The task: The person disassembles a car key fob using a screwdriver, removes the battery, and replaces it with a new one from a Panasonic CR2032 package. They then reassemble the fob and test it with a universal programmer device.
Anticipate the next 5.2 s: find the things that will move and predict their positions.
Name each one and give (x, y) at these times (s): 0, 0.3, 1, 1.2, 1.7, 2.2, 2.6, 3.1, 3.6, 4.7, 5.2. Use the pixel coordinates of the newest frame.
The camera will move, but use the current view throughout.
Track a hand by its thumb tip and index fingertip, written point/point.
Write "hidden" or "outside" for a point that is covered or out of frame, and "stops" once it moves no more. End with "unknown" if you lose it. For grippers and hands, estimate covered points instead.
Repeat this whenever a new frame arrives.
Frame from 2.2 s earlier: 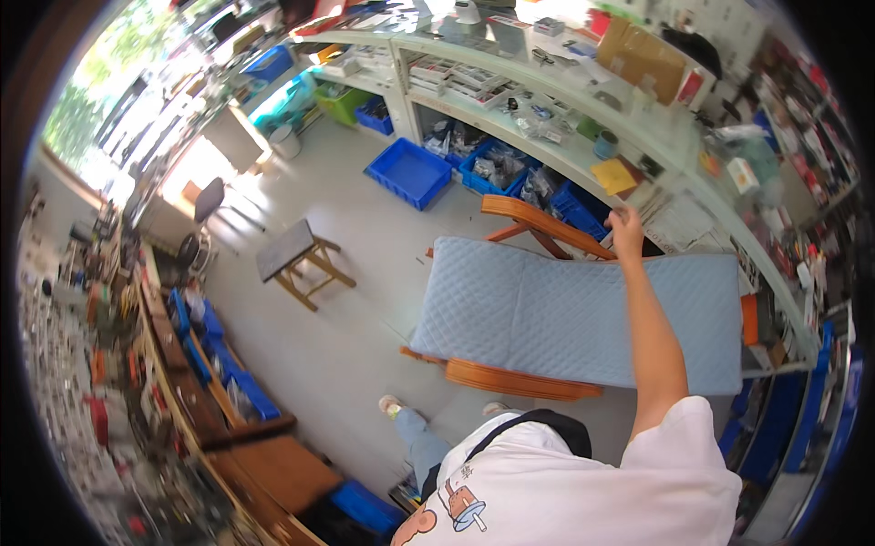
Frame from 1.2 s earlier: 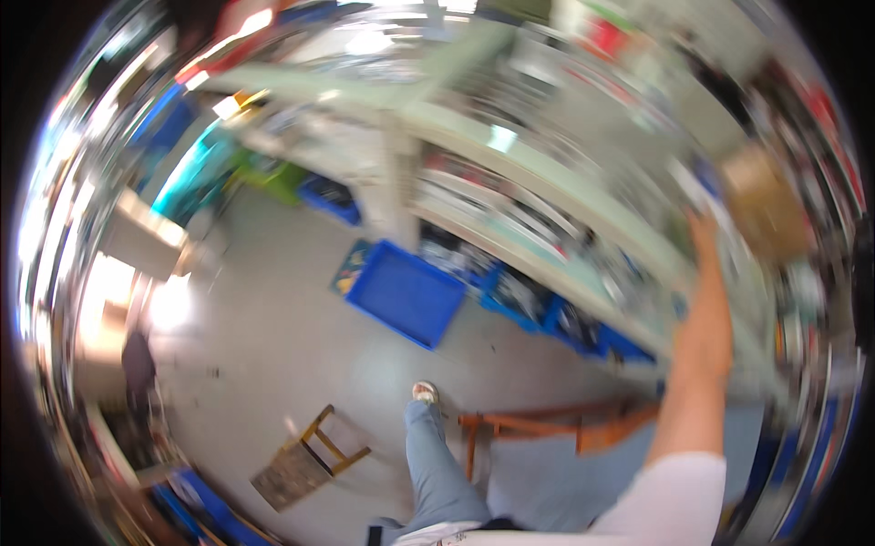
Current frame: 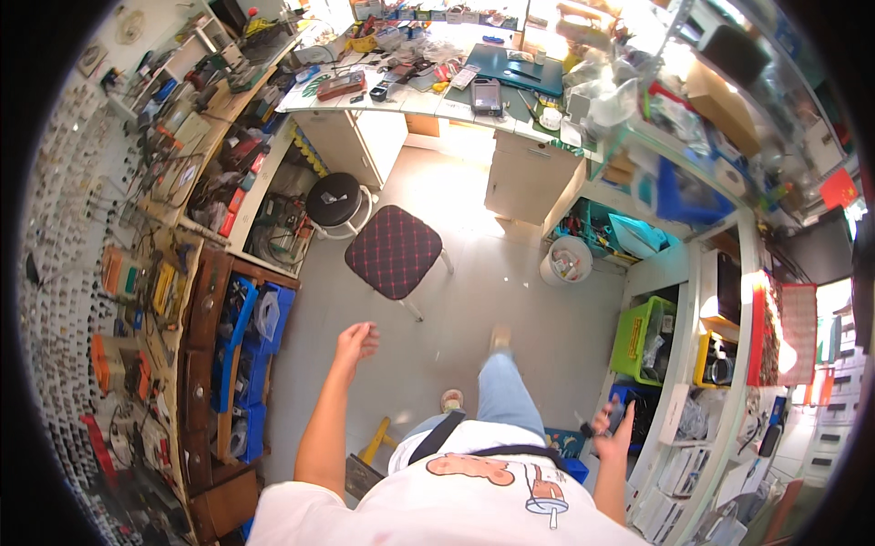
black flip car key fob with attached key: (610, 416) (586, 217) (462, 120) (468, 109) (450, 68) (446, 67) (446, 67) (446, 67) (454, 68) (434, 66) (421, 74)
black handheld programmer with orange buttons: (384, 89) (384, 89) (391, 99) (390, 88) (384, 61) stops
left hand: (365, 324)/(374, 326) (356, 235)/(363, 237) (395, 94)/(391, 71) (393, 87)/(392, 69) (371, 106)/(377, 94) (365, 263)/(367, 260) (329, 240)/(329, 238) (322, 204)/(321, 202) (391, 88)/(400, 80) (423, 65)/(435, 80) (409, 76)/(419, 88)
right hand: (633, 402)/(617, 398) (592, 199)/(576, 201) (454, 116)/(462, 115) (458, 106)/(470, 106) (446, 72)/(458, 60) (438, 127)/(435, 119) (436, 121)/(435, 117) (438, 120)/(435, 113) (449, 65)/(459, 62) (447, 66)/(448, 62) (433, 69)/(432, 75)

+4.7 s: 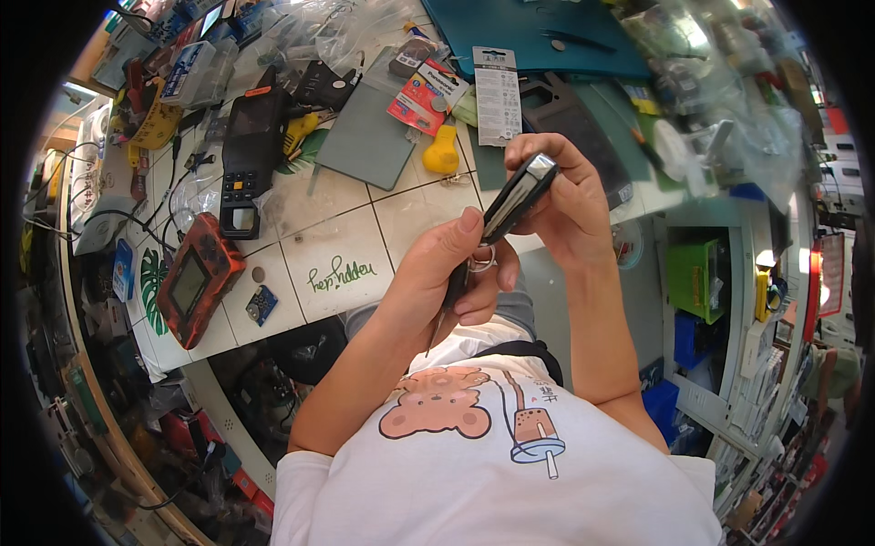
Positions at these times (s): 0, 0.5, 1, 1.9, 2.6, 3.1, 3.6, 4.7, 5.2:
black flip car key fob with attached key: (517, 199) (474, 241) (497, 253) (350, 229) (304, 243) (314, 254) (325, 241) (318, 222) (339, 217)
black tweezers: (581, 41) (581, 41) (581, 41) (581, 41) (463, 225) (427, 244) (445, 258) (431, 256) (439, 264)
left hand: (454, 196)/(519, 230) (410, 237)/(496, 290) (465, 259)/(501, 302) (329, 249)/(373, 233) (336, 266)/(328, 225) (357, 276)/(334, 233) (286, 243)/(340, 207) (291, 222)/(317, 195) (295, 207)/(327, 187)
right hand: (552, 179)/(525, 141) (522, 218)/(479, 197) (531, 232)/(496, 209) (625, 101)/(624, 87) (504, 232)/(478, 207) (474, 254)/(457, 233) (473, 272)/(462, 255) (469, 274)/(458, 257) (449, 277)/(444, 264)

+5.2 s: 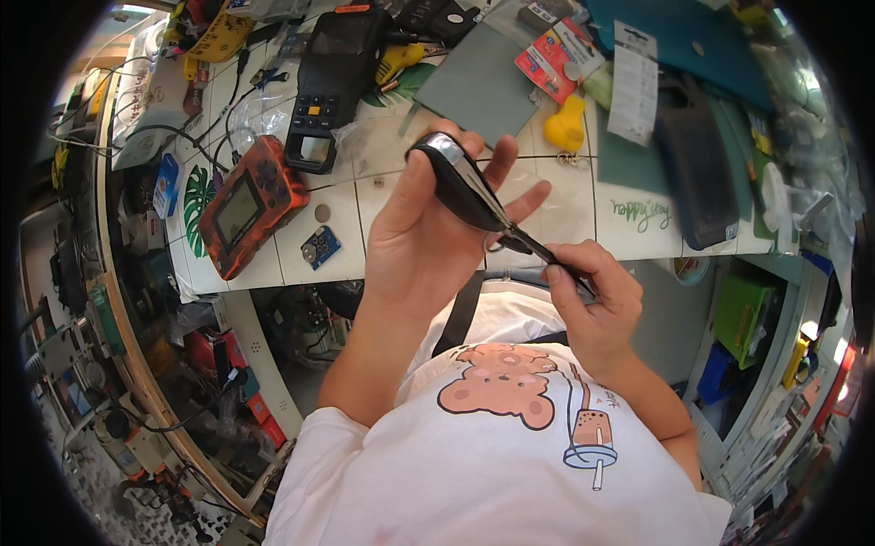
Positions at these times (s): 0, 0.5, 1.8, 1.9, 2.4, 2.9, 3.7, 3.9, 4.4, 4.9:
black flip car key fob with attached key: (461, 183) (509, 201) (530, 221) (519, 208) (532, 248) (461, 243) (550, 209) (654, 185) (700, 213) (700, 223)
black tweezers: (550, 258) (599, 238) (726, 125) (737, 138) (673, 120) (681, 16) (675, 27) stops
left hand: (402, 156)/(446, 138) (449, 157)/(499, 149) (572, 252)/(550, 172) (570, 237)/(543, 155) (552, 197)/(588, 204) (393, 146)/(540, 220) (507, 186)/(558, 96) (553, 195)/(538, 87) (636, 228)/(678, 165) (639, 254)/(688, 185)
right hand: (549, 268)/(550, 255) (540, 260)/(559, 219) (661, 140)/(626, 135) (676, 146)/(635, 134) (606, 152)/(585, 126) (680, 24)/(668, 6) (568, 226)/(584, 161) (632, 216)/(682, 156) (702, 232)/(710, 163) (702, 242)/(706, 178)

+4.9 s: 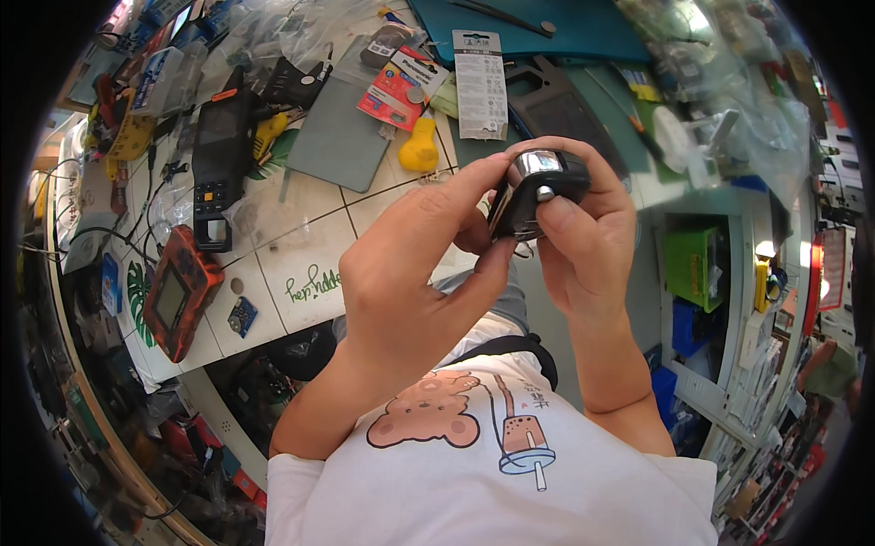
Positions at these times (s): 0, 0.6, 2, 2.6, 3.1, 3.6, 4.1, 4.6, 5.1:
black flip car key fob with attached key: (535, 191) (539, 202) (495, 215) (499, 200) (519, 185) (496, 228) (497, 230) (480, 210) (425, 205)
left hand: (493, 244)/(501, 161) (512, 265)/(525, 210) (474, 268)/(488, 242) (467, 263)/(482, 238) (478, 265)/(518, 223) (447, 257)/(460, 241) (459, 95)/(499, 154) (437, 90)/(476, 90) (368, 97)/(421, 145)
right hand: (534, 209)/(527, 146) (587, 155)/(523, 161) (520, 154)/(477, 188) (511, 159)/(479, 185) (544, 141)/(495, 168) (490, 170)/(472, 211) (528, 159)/(475, 223) (501, 199)/(465, 249) (456, 158)/(394, 262)

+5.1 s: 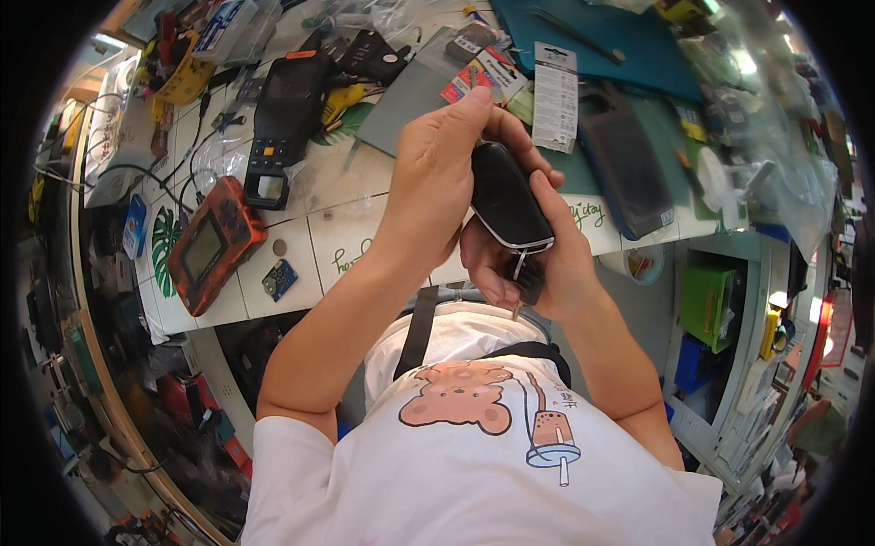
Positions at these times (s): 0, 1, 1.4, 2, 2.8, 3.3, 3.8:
black flip car key fob with attached key: (510, 198) (219, 223) (234, 261) (219, 321) (256, 271) (266, 286) (345, 197)
yellow-handled pry knife: (491, 146) (491, 146) (491, 146) (491, 146) (491, 146) (482, 155) (471, 221)
small clear plastic bag: hidden hidden hidden (382, 24) (454, 69) stops
left hand: (479, 86)/(516, 142) (154, 175)/(179, 176) (175, 212)/(197, 235) (160, 289)/(185, 309) (199, 215)/(227, 243) (186, 253)/(228, 262) (293, 149)/(316, 163)
right hand: (543, 161)/(465, 247) (617, 58)/(617, 43) (470, 240)/(471, 213) (384, 67)/(383, 49) (662, 137)/(664, 122) (477, 174)/(491, 133) (508, 230)/(491, 200)

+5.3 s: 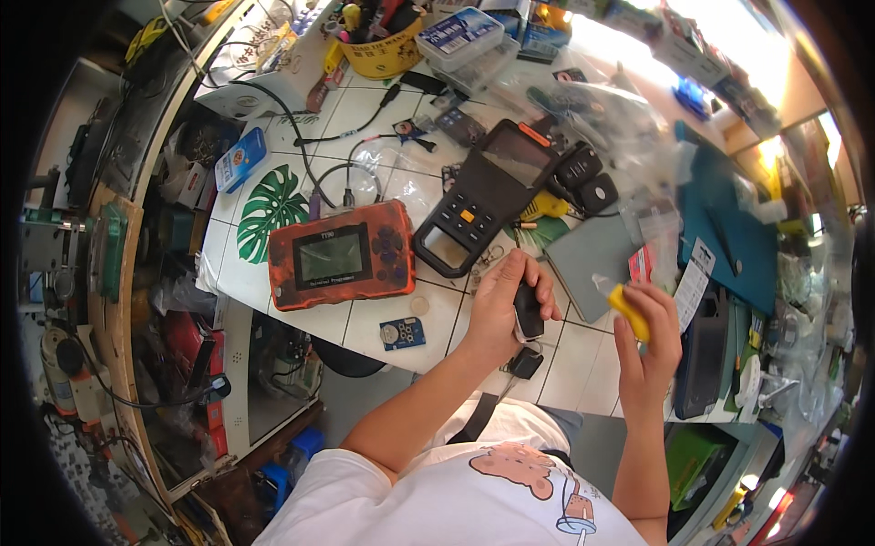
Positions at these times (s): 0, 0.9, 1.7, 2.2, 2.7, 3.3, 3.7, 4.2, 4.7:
black flip car key fob with attached key: (526, 311) (529, 300) (530, 302) (530, 302) (530, 302) (526, 302) (521, 296) (514, 289) (517, 289)
yellow-handled pry knife: (628, 310) (617, 262) stops
large clear plastic bag of parts: (608, 126) (608, 126) (608, 126) (608, 126) (608, 126) (608, 126) (587, 109) (646, 113) (742, 123)
red-handled tool: (396, 14) (396, 14) outside (372, 17) stops
yellow and black screwdriver: hidden hidden hidden (411, 6) outside hidden hidden hidden hidden
left hand: (511, 247)/(527, 279) (527, 239)/(535, 274) (523, 241)/(532, 276) unknown
right hand: (618, 319)/(630, 297) outside outside (409, 6)/outside outside (497, 7)/outside (618, 153)/(613, 105) (702, 83)/(690, 67) (800, 103)/(791, 94)

